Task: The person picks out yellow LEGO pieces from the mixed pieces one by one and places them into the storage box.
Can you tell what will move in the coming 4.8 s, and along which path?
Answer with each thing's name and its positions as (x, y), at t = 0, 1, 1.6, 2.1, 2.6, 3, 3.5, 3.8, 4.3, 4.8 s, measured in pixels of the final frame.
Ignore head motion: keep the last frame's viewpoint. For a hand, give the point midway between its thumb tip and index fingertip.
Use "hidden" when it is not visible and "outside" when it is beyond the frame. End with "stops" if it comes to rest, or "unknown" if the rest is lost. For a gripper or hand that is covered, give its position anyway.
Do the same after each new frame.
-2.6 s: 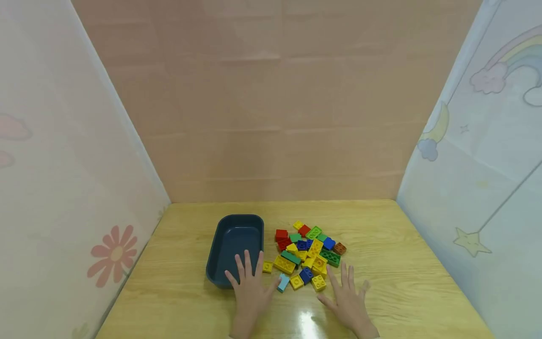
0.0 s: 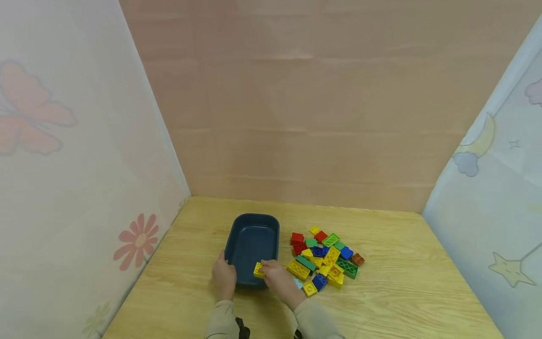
small square yellow brick: (259, 270) (253, 278) stops
small square yellow brick: (310, 289) (310, 289) (310, 289) (309, 289) (307, 289) (308, 288) (306, 286) (304, 273) (269, 268) (261, 274)
right hand: (264, 278) (262, 285) (260, 281) (284, 276) (311, 287) (311, 294) (310, 297) (306, 282) (273, 280) (265, 282)

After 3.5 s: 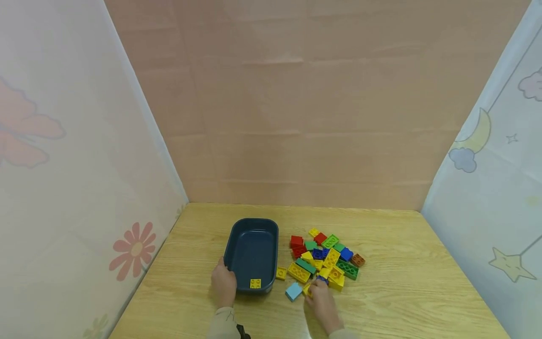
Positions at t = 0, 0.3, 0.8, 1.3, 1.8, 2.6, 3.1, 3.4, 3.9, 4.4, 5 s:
small square yellow brick: (307, 289) (304, 277) (269, 273) (261, 279) (259, 281) stops
right hand: (311, 301) (307, 286) (273, 285) (265, 287) (263, 297) (259, 303) (265, 290) (276, 283) (308, 274) (333, 275) (334, 278)

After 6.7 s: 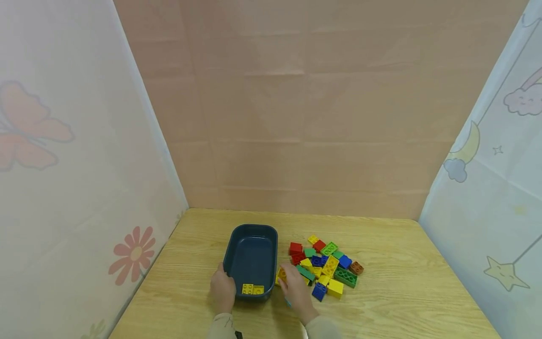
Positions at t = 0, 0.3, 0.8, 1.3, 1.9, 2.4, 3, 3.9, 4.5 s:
yellow brick with orange picture: (283, 275) (266, 285) (258, 287) stops
right hand: (282, 276) (265, 288) (257, 291) (257, 295) (252, 303) (253, 303) (256, 302) (288, 282) (319, 285)

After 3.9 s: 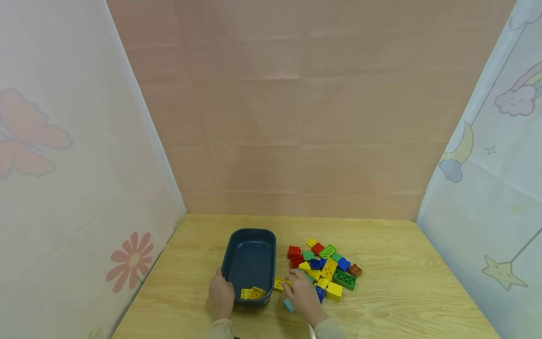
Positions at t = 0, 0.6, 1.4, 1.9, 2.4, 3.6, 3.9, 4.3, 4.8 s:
plain yellow brick: (334, 292) (333, 291) (333, 290) (334, 290) (333, 292) (270, 281) (261, 283) (256, 285) (248, 292)
right hand: (287, 285) (318, 287) (343, 300) (342, 303) (343, 305) (276, 290) (266, 291) (260, 292) (255, 299)

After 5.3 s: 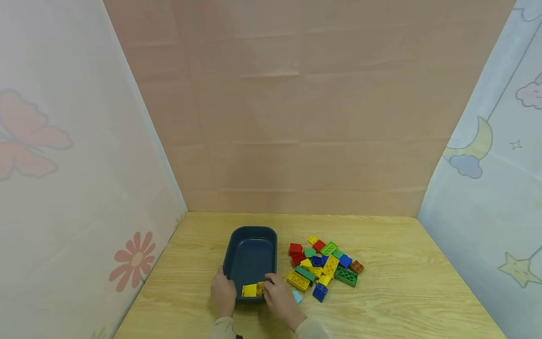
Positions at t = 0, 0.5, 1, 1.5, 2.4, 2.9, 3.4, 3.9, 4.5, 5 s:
long curved yellow brick: (298, 281) (296, 279) (294, 278) (294, 281) (293, 280) (284, 268) (265, 276) (259, 282) stops
right hand: (266, 293) (290, 280) (299, 289) (302, 291) (301, 290) (289, 278) (269, 285) (265, 292) stops

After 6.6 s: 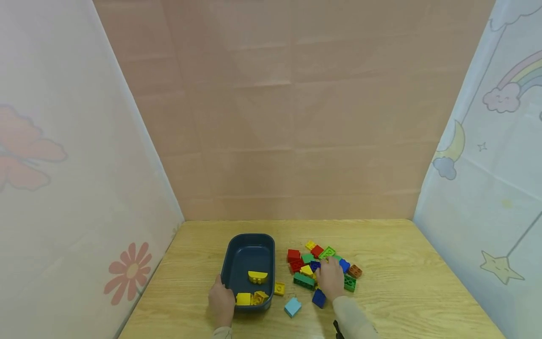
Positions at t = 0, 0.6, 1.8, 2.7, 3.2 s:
long flat yellow brick: hidden hidden (324, 255) (295, 260) (272, 267)
right hand: (323, 269) (327, 274) (324, 266) (296, 266) (273, 280)

